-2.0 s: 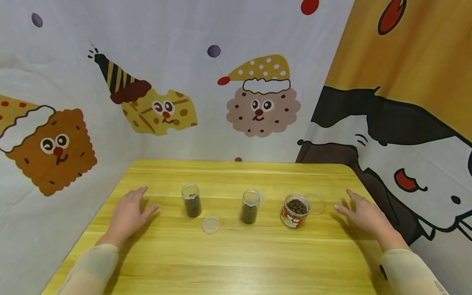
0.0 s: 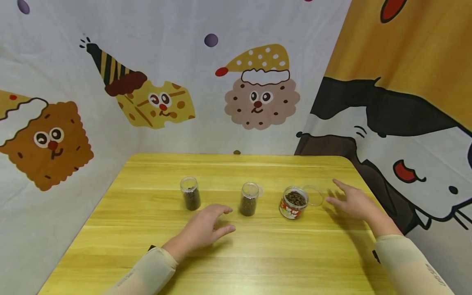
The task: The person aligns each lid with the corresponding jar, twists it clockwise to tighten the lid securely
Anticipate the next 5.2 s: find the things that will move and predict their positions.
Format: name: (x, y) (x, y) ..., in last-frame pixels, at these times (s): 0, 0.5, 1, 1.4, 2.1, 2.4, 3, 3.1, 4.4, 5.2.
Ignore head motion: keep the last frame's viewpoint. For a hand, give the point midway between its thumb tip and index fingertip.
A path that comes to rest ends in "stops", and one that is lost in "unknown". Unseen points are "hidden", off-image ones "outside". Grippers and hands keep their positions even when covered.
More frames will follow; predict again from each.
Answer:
left hand: (234, 220) (264, 223) (280, 214) (289, 209) (293, 202) (296, 204) (297, 203) (297, 203) (297, 206) (291, 204)
right hand: (332, 189) (327, 189) (323, 189) (318, 190) (311, 193) (310, 195) (308, 196) (308, 196) (310, 193) (311, 187)

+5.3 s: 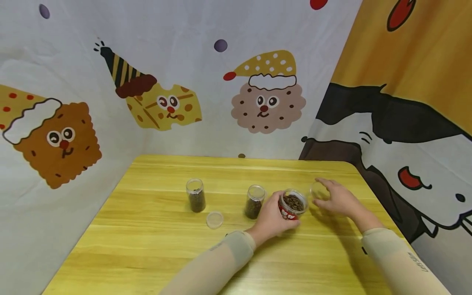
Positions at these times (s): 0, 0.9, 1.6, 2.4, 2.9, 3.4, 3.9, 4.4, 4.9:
red-labeled jar with brown contents: (292, 205) (286, 183) (245, 161) (227, 185) (227, 199) (227, 206) (230, 210) (233, 212) (234, 213)
large clear plastic lid: (319, 192) (315, 184) (304, 180) (278, 188) (255, 198) (244, 206) (244, 207) (247, 208) (247, 209)
left hand: (296, 207) (292, 184) (249, 161) (231, 185) (229, 200) (231, 207) (235, 210) (237, 213) (239, 213)
right hand: (316, 190) (315, 183) (298, 179) (272, 188) (250, 200) (239, 209) stops

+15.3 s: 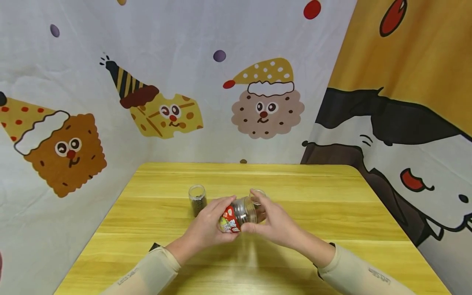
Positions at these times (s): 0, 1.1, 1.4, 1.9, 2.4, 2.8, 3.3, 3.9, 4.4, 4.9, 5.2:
right hand: (246, 209) (240, 221) (240, 218) (240, 219) (240, 218) (241, 215) (244, 216) stops

